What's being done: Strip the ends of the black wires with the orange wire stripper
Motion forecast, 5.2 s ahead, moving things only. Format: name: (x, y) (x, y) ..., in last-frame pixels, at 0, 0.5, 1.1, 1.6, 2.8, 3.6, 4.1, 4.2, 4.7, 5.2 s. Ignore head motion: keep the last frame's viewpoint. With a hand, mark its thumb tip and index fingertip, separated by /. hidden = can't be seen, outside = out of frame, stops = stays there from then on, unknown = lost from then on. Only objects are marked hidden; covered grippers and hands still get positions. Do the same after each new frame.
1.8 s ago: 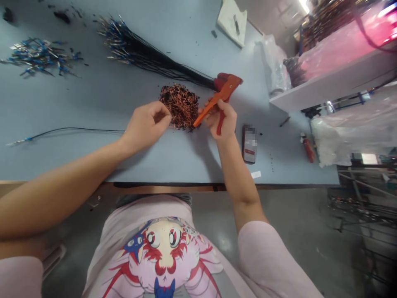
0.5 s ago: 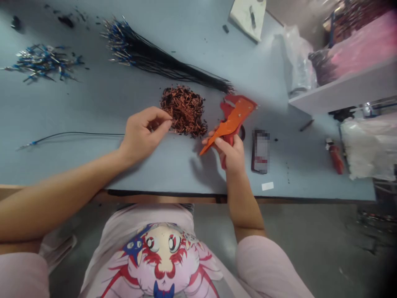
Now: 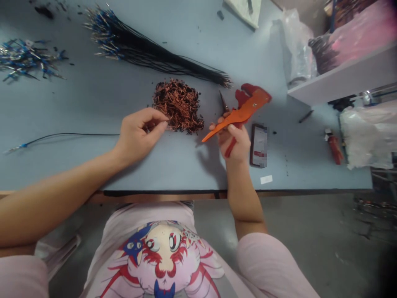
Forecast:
orange wire stripper: (243, 112) (201, 134) (195, 140) (195, 140) (221, 131) (175, 161) stops
single black wire with blue connector: (90, 134) (82, 134) (87, 132) (86, 133) (76, 127) (87, 124) (95, 126) (87, 122) (83, 121) (81, 121)
left hand: (164, 124)/(167, 124) (160, 118)/(161, 121) (165, 125)/(167, 131) (165, 127)/(168, 131) (152, 115)/(155, 118) (165, 134)/(169, 137) (167, 139)/(168, 144) (160, 129)/(162, 135) (162, 122)/(163, 125) (162, 123)/(163, 126)
right hand: (226, 125)/(226, 118) (196, 155)/(190, 143) (189, 164)/(183, 153) (187, 161)/(185, 155) (211, 158)/(200, 144) (187, 144)/(187, 132) (191, 137)/(188, 142) (205, 130)/(200, 134) (212, 125)/(202, 119) (205, 131)/(196, 125)

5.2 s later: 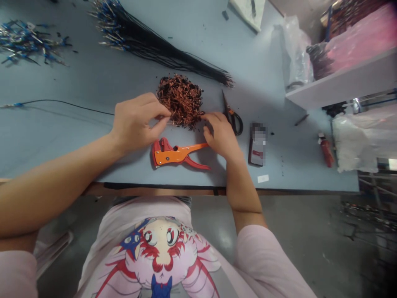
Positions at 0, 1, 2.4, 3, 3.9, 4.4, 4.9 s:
orange wire stripper: (176, 156) (176, 156) (213, 113) (193, 129) (196, 130) (196, 129) (216, 116)
single black wire with blue connector: (87, 108) (89, 109) (81, 109) (85, 108) (87, 111) (89, 111) (75, 102)
left hand: (167, 116)/(169, 119) (166, 118)/(170, 120) (162, 103)/(163, 106) (166, 110)/(168, 116) (167, 113)/(167, 117) (166, 114)/(167, 119) (154, 97)/(156, 104)
right hand: (208, 128)/(199, 122) (214, 126)/(206, 121) (207, 127)/(200, 121) (193, 154)/(184, 142) (189, 151)/(188, 147) (186, 145)/(196, 152) (210, 135)/(200, 128)

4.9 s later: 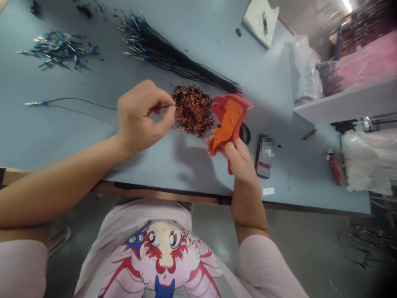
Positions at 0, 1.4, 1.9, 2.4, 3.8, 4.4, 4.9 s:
orange wire stripper: (229, 127) (179, 162) (179, 162) (179, 162) (215, 134) (211, 142) (210, 145)
single black wire with blue connector: (102, 106) (135, 118) (137, 116) (117, 106) (124, 118) (130, 124) (131, 125)
left hand: (171, 105)/(172, 111) (194, 148)/(182, 148) (186, 139)/(181, 145) (177, 115)/(173, 119) (185, 126)/(183, 128) (187, 140)/(195, 143) (187, 141)/(197, 146)
right hand: (220, 144)/(210, 136) (206, 147)/(205, 151) (212, 148)/(211, 150) (223, 129)/(218, 126) (212, 140)/(195, 143) (214, 147)/(193, 156) (215, 149)/(195, 159)

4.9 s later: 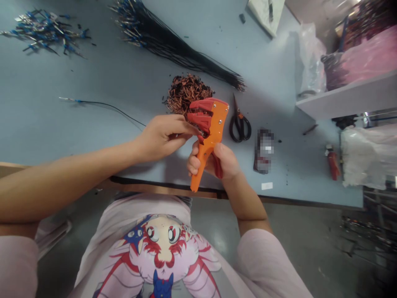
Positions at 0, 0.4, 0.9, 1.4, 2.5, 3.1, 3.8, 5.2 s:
orange wire stripper: (212, 137) (211, 137) (211, 136) (219, 127) (211, 134) (209, 136) (211, 134) (179, 159)
single black wire with blue connector: (127, 116) (128, 116) (128, 115) (108, 107) (107, 105) (108, 105) (109, 105) (125, 106)
left hand: (187, 134)/(197, 140) (188, 136)/(198, 140) (189, 134)/(200, 139) (178, 123)/(183, 122) (177, 116)/(181, 117) (177, 117)/(183, 119) (179, 117)/(182, 119) (182, 124)/(183, 129)
right hand: (216, 142)/(195, 153) (214, 142)/(199, 155) (210, 138)/(203, 156) (229, 123)/(202, 135) (202, 150)/(198, 142) (198, 148)/(197, 149) (199, 147)/(201, 153) (186, 153)/(190, 146)

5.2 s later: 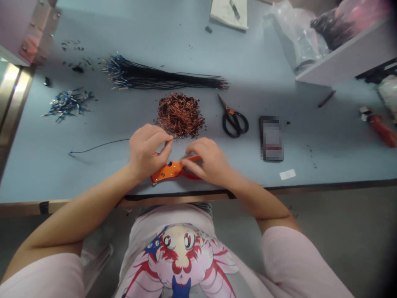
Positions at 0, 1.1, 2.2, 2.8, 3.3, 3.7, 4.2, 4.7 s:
single black wire with blue connector: (120, 140) (132, 146) (135, 146) (125, 140) (132, 143) (115, 133) (122, 141) (118, 137)
left hand: (169, 139)/(171, 143) (180, 153)/(179, 157) (184, 157)/(178, 162) (173, 139)/(176, 139) (182, 150)/(186, 152) (164, 133)/(168, 133) (172, 144)/(172, 144) (167, 135)/(170, 134)
right hand: (181, 163)/(185, 155) (189, 155)/(187, 159) (188, 156)/(189, 162) (196, 138)/(199, 138) (190, 150)/(187, 154) (205, 138)/(202, 142) (192, 170)/(191, 161) (187, 177)/(183, 162)

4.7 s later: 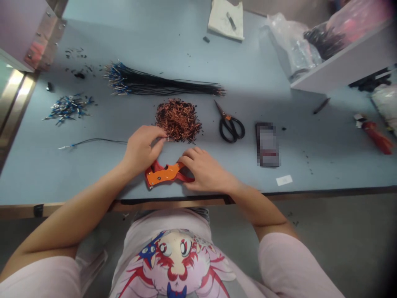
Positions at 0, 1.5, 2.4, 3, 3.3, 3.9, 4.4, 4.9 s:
orange wire stripper: (171, 173) (185, 145) (185, 145) (185, 143) (195, 134) (179, 164) stops
single black wire with blue connector: (115, 141) (108, 142) (109, 144) (111, 145) (101, 144) (124, 146) (133, 148) (140, 146)
left hand: (164, 139)/(167, 139) (157, 135)/(162, 137) (157, 136)/(159, 140) (157, 136)/(159, 139) (150, 128)/(152, 131) (177, 156)/(174, 159) (178, 160)/(177, 160) (172, 161)/(182, 160)
right hand: (183, 181)/(180, 166) (190, 157)/(181, 162) (188, 156)/(184, 163) (192, 151)/(184, 161) (194, 152)/(192, 145) (185, 155)/(180, 153) (181, 156)/(181, 156) (201, 135)/(195, 135)

